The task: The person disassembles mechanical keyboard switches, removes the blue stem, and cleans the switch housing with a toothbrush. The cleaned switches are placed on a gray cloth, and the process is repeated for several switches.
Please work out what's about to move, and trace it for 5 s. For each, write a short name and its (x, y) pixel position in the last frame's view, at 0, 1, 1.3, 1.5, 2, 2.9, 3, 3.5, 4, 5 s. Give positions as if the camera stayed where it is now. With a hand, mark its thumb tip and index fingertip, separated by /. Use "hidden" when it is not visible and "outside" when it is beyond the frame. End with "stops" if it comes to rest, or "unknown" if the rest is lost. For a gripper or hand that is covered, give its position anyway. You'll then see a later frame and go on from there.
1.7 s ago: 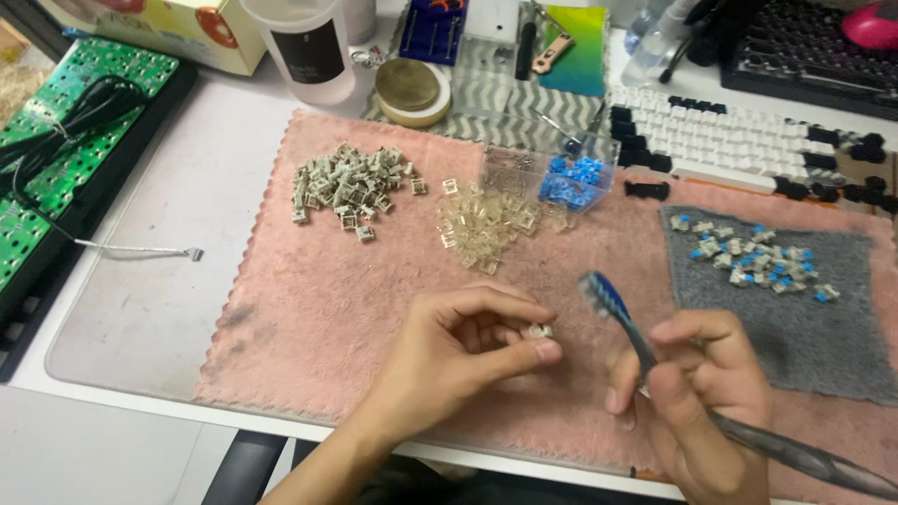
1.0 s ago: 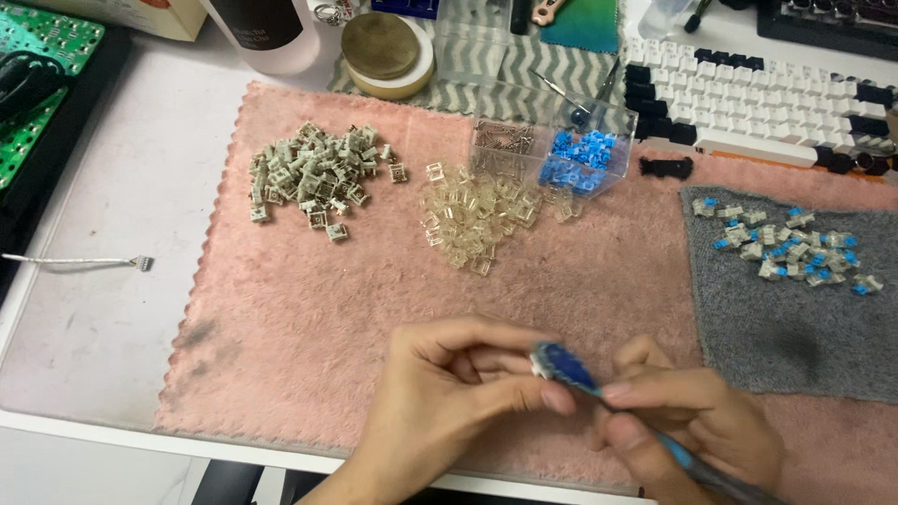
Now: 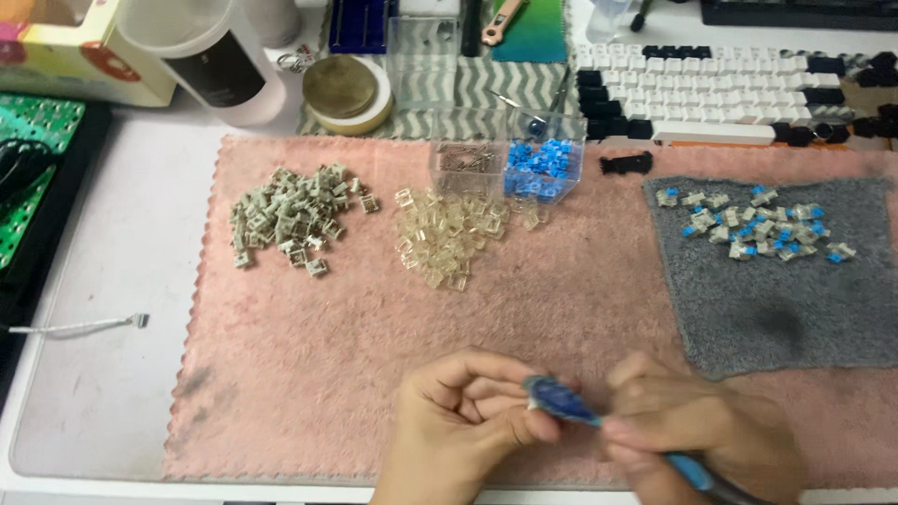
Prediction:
blue and gray toothbrush: (713, 484) (701, 493) (688, 494) (714, 499) (786, 458) (701, 459) (715, 468) (684, 454) (720, 397) (691, 400)
beige switch bottom housing: (536, 401) (499, 372) (517, 399) (510, 387) (505, 340) (497, 382) (510, 387) (498, 375) (490, 393) (479, 387)
left hand: (554, 433)/(536, 380) (504, 394)/(501, 353) (528, 425)/(501, 383) (529, 414)/(495, 377) (509, 355)/(518, 310) (534, 416)/(530, 386) (548, 422)/(540, 397) (533, 403)/(530, 374) (496, 409)/(499, 391) (314, 282)/(307, 287)
right hand: (608, 442)/(612, 432) (610, 441)/(603, 423) (595, 441)/(595, 430) (617, 447)/(612, 424) (662, 392)/(646, 385) (597, 429)/(582, 407) (598, 431)/(586, 413) (585, 413)/(572, 400) (639, 346)/(629, 328) (605, 346)/(595, 329)

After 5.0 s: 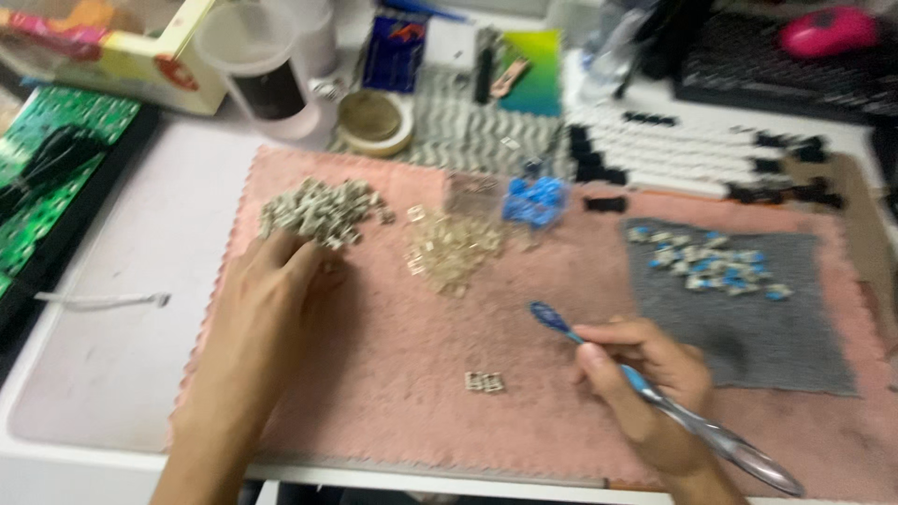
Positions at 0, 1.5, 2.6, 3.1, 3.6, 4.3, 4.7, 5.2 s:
blue and gray toothbrush: (655, 397) (646, 481) (634, 457) (628, 485) (634, 485) (638, 492) (637, 462) (644, 429)
beige switch bottom housing: hidden (537, 404) (521, 381) (518, 382) (516, 396) (513, 404) (453, 340) (456, 380)
left hand: (335, 278)/(328, 282) (535, 408)/(547, 399) (519, 391)/(528, 369) (512, 396)/(519, 375) (527, 431)/(495, 418) (526, 434)/(515, 390) (458, 368)/(459, 323) (479, 411)/(448, 377)
right hand: (586, 350)/(578, 336) (576, 426)/(562, 395) (585, 417)/(595, 427) (571, 429)/(577, 423) (580, 446)/(574, 441) (569, 447)/(534, 466) (580, 406)/(566, 408) (588, 370)/(594, 371)

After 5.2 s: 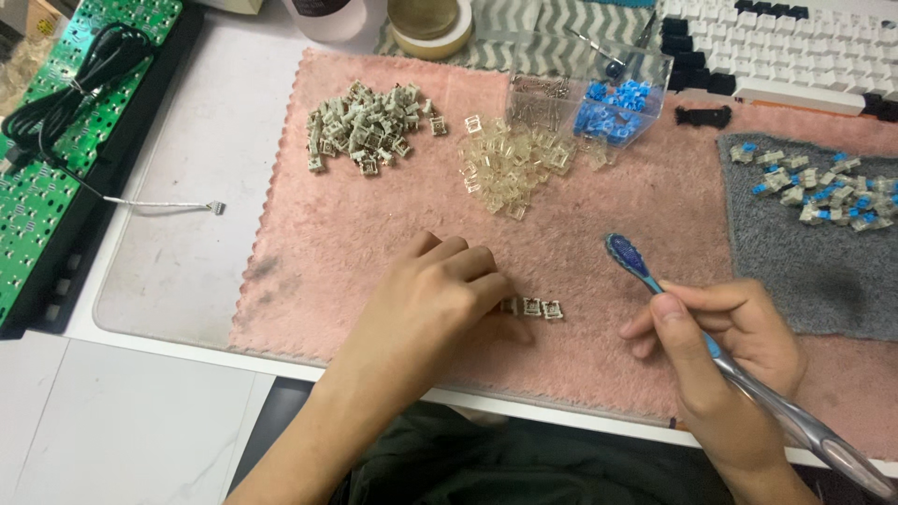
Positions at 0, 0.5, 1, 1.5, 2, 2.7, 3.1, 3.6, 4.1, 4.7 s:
blue and gray toothbrush: (727, 368) (718, 365) (721, 364) (748, 392) (750, 460) (768, 443) (744, 438) (735, 443) (743, 428) (781, 469)
beige switch bottom housing: hidden hidden hidden (482, 249) (599, 335) (601, 321) (609, 324) (603, 320) (591, 311) (570, 310)
left hand: (535, 335)/(503, 300) (366, 200)/(370, 180) (375, 181)/(368, 173) (497, 271)/(494, 249) (589, 353)/(589, 322) (597, 342)/(595, 283) (598, 338)/(592, 263) (592, 332)/(585, 276) (582, 327)/(583, 281) (576, 327)/(583, 305)
right hand: (663, 301)/(671, 303) (654, 301)/(657, 303) (654, 303)/(652, 304) (678, 317)/(673, 312) (675, 389)/(671, 361) (689, 376)/(653, 342) (654, 365)/(652, 332) (644, 361)/(625, 349) (660, 353)/(653, 331) (672, 379)/(664, 361)

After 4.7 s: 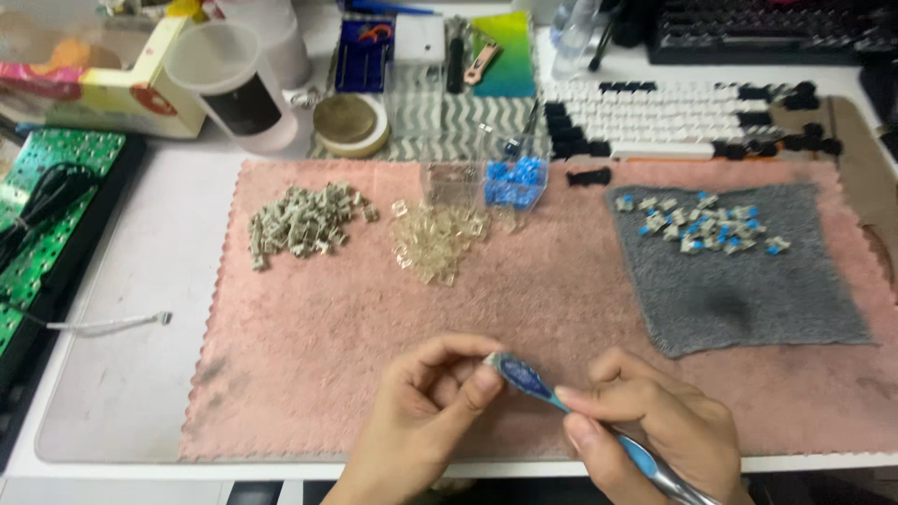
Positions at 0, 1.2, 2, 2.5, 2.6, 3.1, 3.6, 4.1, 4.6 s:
blue and gray toothbrush: (659, 474) (657, 462) (641, 388) (632, 389) (630, 389) (627, 387) (632, 386) (633, 382) (678, 436)
beige switch bottom housing: (494, 362) (467, 370) (473, 351) (477, 340) stops
beige switch bottom housing: hidden hidden hidden hidden hidden hidden hidden (390, 239) (525, 342)
left hand: (498, 377)/(505, 355) (477, 396)/(477, 361) (489, 348)/(501, 342) (397, 302)/(405, 292) (333, 265)/(339, 251) (340, 240)/(335, 226) (350, 241)/(340, 233) (387, 245)/(384, 242) (509, 357)/(522, 332)
right hand: (570, 411)/(562, 396) (568, 422)/(553, 407) (576, 339)/(569, 328) (569, 343)/(559, 331) (568, 344)/(558, 331) (565, 340)/(557, 329) (569, 341)/(561, 327) (577, 329)/(571, 322) (617, 378)/(614, 328)

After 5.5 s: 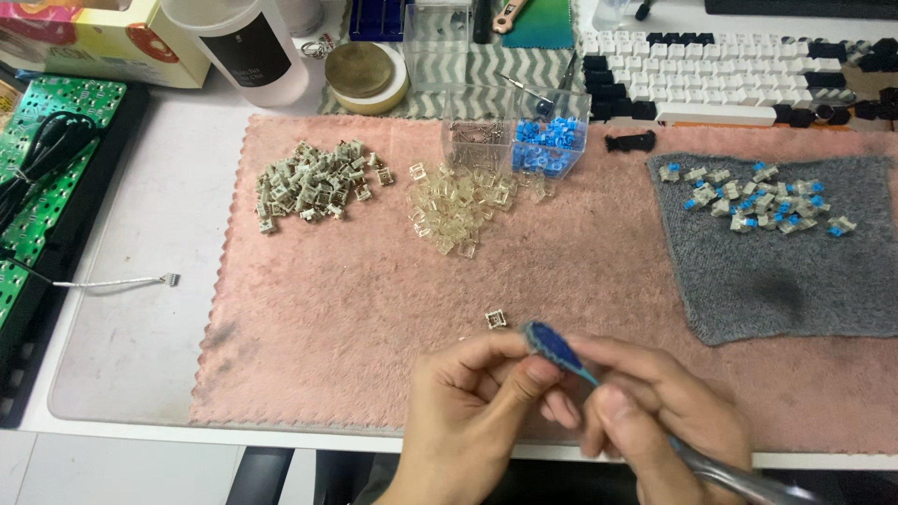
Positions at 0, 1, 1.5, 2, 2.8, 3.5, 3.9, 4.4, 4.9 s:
blue and gray toothbrush: (671, 443) (724, 441) (753, 431) (734, 420) (717, 410) (727, 355) (709, 360) (700, 363) (692, 363)
beige switch bottom housing: (539, 353) (548, 337) (544, 366) (535, 395) (492, 323) (461, 271) (451, 285) (483, 316) (527, 337)
left hand: (558, 368)/(569, 359) (544, 366)/(536, 295) (553, 384)/(507, 266) (533, 429)/(560, 313) (543, 400)/(550, 385) (461, 304)/(481, 269) (458, 317)/(448, 317) (472, 338)/(474, 338) (453, 260)/(442, 240)
right hand: (612, 395)/(577, 340) (633, 384)/(601, 331) (638, 404)/(598, 356) (618, 411)/(573, 385) (604, 395)/(594, 387) (647, 314)/(645, 312) (628, 319)/(623, 313) (619, 322)/(611, 317) (612, 322)/(604, 320)

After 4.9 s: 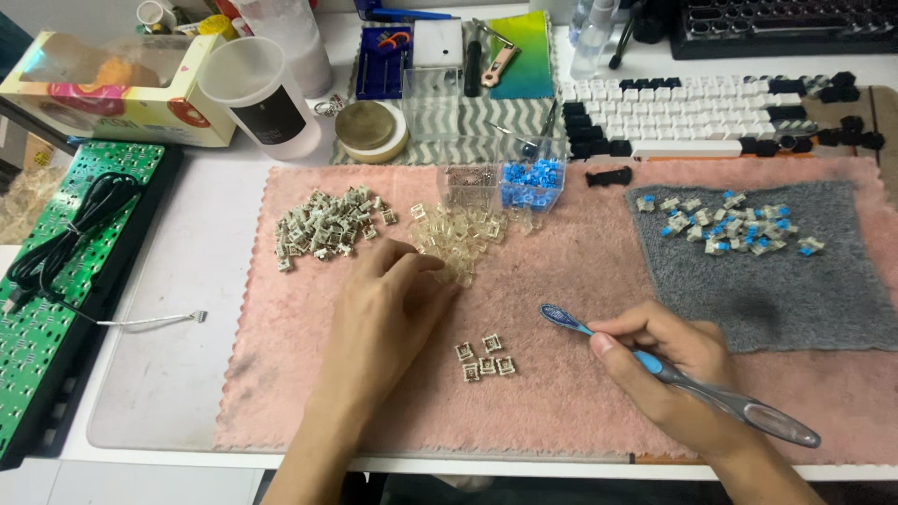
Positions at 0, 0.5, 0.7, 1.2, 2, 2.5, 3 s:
blue and gray toothbrush: (671, 375) (708, 384) (741, 423) (770, 425) (784, 404) (770, 409) (758, 417)
clear switch top housing: hidden (531, 337) (591, 380) (611, 414) (614, 406) (611, 407) (626, 407)
left hand: (451, 288)/(441, 271) (527, 342)/(530, 331) (594, 398)/(589, 322) (637, 434)/(599, 323) (626, 430)/(574, 332) (624, 431)/(571, 333) (632, 429)/(575, 332)
right hand: (597, 340)/(591, 338) (625, 343)/(616, 338) (652, 389)/(633, 377) (668, 417)/(657, 415) (682, 409)/(685, 412) (667, 414)/(672, 413) (656, 414)/(672, 421)

